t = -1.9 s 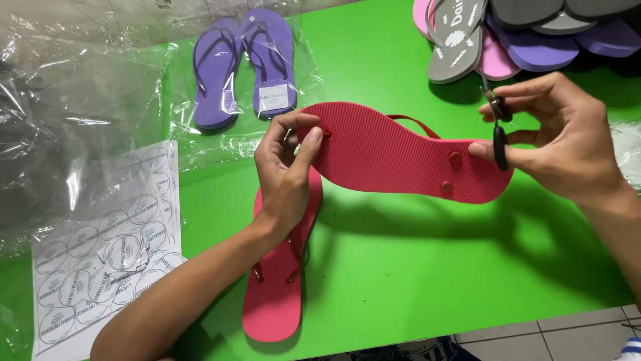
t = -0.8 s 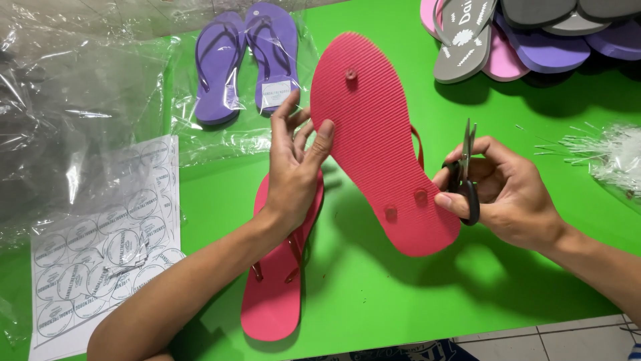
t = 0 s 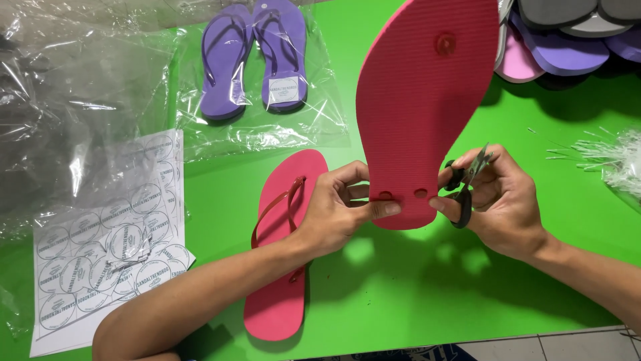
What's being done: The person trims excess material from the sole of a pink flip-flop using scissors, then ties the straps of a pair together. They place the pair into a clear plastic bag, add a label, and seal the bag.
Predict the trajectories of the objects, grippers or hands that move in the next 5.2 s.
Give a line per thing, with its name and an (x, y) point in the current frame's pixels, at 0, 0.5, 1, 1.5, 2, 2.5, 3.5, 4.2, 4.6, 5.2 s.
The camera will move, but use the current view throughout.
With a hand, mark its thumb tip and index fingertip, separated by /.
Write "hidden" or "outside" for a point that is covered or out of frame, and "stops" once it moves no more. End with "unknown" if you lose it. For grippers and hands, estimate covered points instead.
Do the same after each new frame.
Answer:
pink flip-flop with size sticker: (419, 112) (395, 124) (397, 128) (401, 127) (405, 128) (406, 128) (378, 119) (371, 123) (368, 122) (380, 125)
black-handled scissors: (469, 183) (452, 191) (449, 194) (446, 189) (442, 193) (440, 195) (430, 228) (432, 226) (432, 223) (430, 220)
left hand: (398, 210)/(392, 183) (403, 211)/(408, 191) (401, 210)/(409, 200) (405, 213)/(407, 198) (406, 219)/(415, 186) (402, 216)/(412, 192) (392, 200)/(397, 188) (391, 206)/(398, 191) (390, 203)/(395, 188) (393, 208)/(401, 193)
right hand: (437, 205)/(462, 171) (423, 215)/(443, 182) (424, 222)/(439, 184) (421, 216)/(432, 180) (419, 222)/(434, 183) (418, 223)/(437, 185) (421, 262)/(445, 230) (427, 256)/(447, 230) (426, 248)/(444, 223) (434, 242)/(443, 209)

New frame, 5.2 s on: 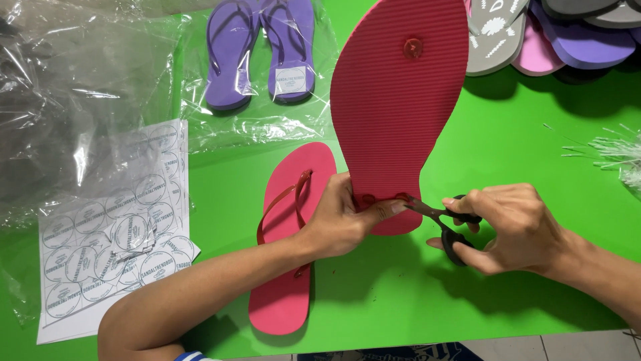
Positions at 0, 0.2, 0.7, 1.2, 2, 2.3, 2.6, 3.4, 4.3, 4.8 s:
pink flip-flop with size sticker: (393, 118) (394, 118) (391, 117) (407, 118) (419, 120) (417, 121) (440, 109) (449, 116) (465, 117) (473, 121)
left hand: (405, 205)/(413, 189) (406, 206)/(415, 190) (405, 203)/(411, 191) (406, 208)/(411, 190) (405, 209)/(409, 192) (407, 207)/(408, 193) (403, 200)/(410, 181) (403, 205)/(408, 185) (405, 204)/(408, 176) (406, 208)/(411, 178)
right hand: (444, 240)/(454, 206) (438, 251)/(460, 222) (443, 241)/(466, 226) (446, 241)/(456, 207) (450, 245)/(459, 218) (464, 230)/(468, 212) (447, 244)/(455, 204) (448, 241)/(455, 210) (446, 241)/(454, 208) (446, 242)/(455, 216)

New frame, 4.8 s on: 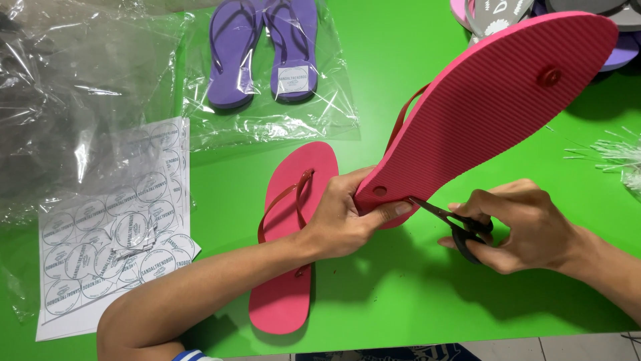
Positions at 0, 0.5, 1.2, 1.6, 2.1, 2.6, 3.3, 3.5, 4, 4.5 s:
pink flip-flop with size sticker: (477, 122) (477, 122) (481, 137) (465, 117) (474, 133) (475, 147) (474, 131) (473, 125) (459, 116) (483, 132)
black-handled scissors: (452, 220) (453, 215) (457, 221) (455, 206) (450, 212) (456, 217) (447, 211) (447, 208) (449, 208) (449, 214)
left hand: (408, 208)/(413, 178) (410, 206)/(412, 184) (406, 212)/(415, 182) (403, 195)/(392, 166) (403, 195)/(387, 166) (405, 202)/(391, 166) (401, 192)/(389, 164) (401, 189)/(388, 160) (391, 179)/(376, 158) (402, 196)/(390, 167)
right hand: (447, 243)/(457, 217) (457, 232)/(460, 201) (459, 244)/(467, 217) (448, 225)/(485, 217) (443, 231)/(472, 214) (455, 245)/(466, 215) (438, 241)/(467, 215) (438, 239)/(466, 209) (443, 238)/(471, 211) (440, 242)/(456, 215)

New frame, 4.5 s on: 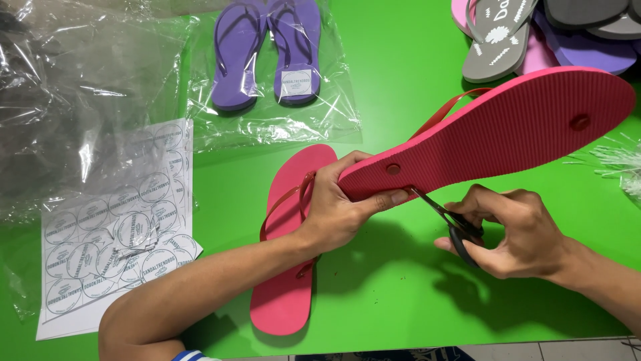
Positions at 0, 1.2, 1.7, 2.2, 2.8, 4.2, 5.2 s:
pink flip-flop with size sticker: (485, 136) (474, 163) (473, 159) (474, 181) (472, 169) (425, 170) (417, 186)
black-handled scissors: (450, 218) (460, 219) (461, 219) (464, 226) (465, 219) (508, 170) (522, 192)
left hand: (404, 198)/(393, 170) (409, 209)/(397, 183) (407, 207)/(395, 177) (410, 216)/(401, 182) (408, 208)/(395, 174) (412, 243)/(416, 231) (389, 194)/(363, 193)
right hand: (441, 245)/(457, 218) (468, 240)/(490, 224) (468, 248)/(499, 222) (472, 255)/(491, 228) (474, 244)/(499, 224) (462, 186)/(491, 153) (514, 214)/(540, 168)

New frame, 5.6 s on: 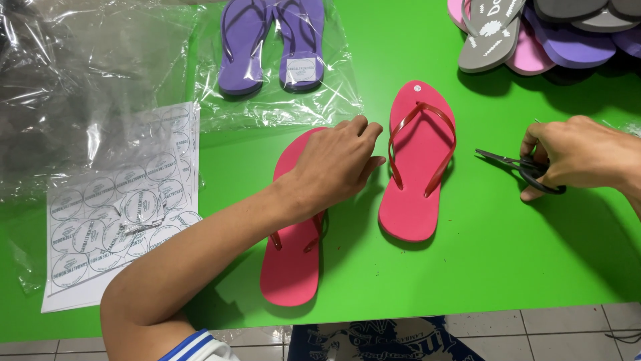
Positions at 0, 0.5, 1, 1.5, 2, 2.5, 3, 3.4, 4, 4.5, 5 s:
pink flip-flop with size sticker: (417, 162) (417, 161) (410, 148) (435, 130) (424, 125) (422, 114) (393, 77) (397, 88) (415, 113) (426, 104) (409, 89)
black-handled scissors: (518, 166) (515, 168) (567, 182) stops
left hand: (381, 160)/(370, 142) (407, 136)/(393, 133) (415, 132)/(401, 138) (416, 108)/(444, 95) (404, 106)/(430, 82) (398, 91)/(421, 71) (353, 35)/(370, 19) (359, 48)/(378, 39) (423, 132)/outside (350, 34)/outside (402, 83)/(365, 14)
right hand: (525, 201)/(529, 165) (532, 188)/(534, 168) (512, 79)/(509, 69) (471, 31)/(467, 1) (500, 56)/outside (485, 46)/outside (406, 238)/(377, 209) (429, 156)/(444, 157) (440, 146)/(451, 116) (455, 127)/(465, 100) (418, 158)/(436, 127)

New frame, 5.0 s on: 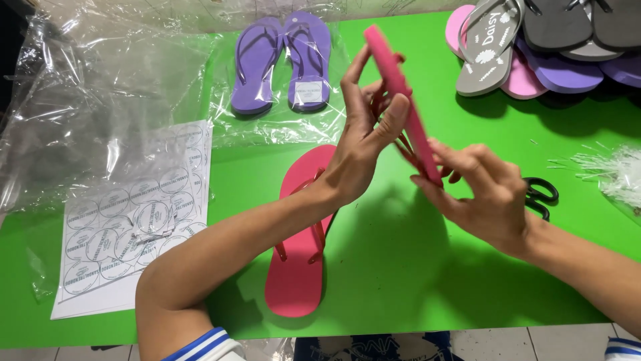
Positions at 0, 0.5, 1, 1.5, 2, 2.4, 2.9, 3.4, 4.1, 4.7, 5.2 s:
pink flip-flop with size sticker: (408, 112) (421, 180) (405, 154) (360, 92) (417, 99) (432, 108) (412, 126) (428, 129) stops
pink flip-flop: (301, 235) (301, 235) (301, 235) (301, 235) (301, 235) (301, 235) (302, 222) (369, 203) (393, 121) (376, 117) (390, 133)
left hand: (400, 107)/(368, 47) (387, 103)/(428, 110) (370, 81)/(438, 81) (277, 12)/(324, 15) (345, 52)/(364, 49) (344, 163)/(314, 145) (316, 176)/(289, 193) (376, 150)/(360, 155) (382, 80)/(367, 94) (370, 80)/(358, 88) (371, 107)/(388, 71)
right hand: (418, 175)/(433, 147) (419, 149)/(418, 85) (392, 232)/(382, 160) (445, 224)/(426, 226) (442, 141)/(449, 117) (448, 122)/(457, 91) (423, 150)/(437, 111) (403, 146)/(394, 114) (425, 189)/(397, 181) (433, 168)/(422, 153) (431, 183)/(426, 191)

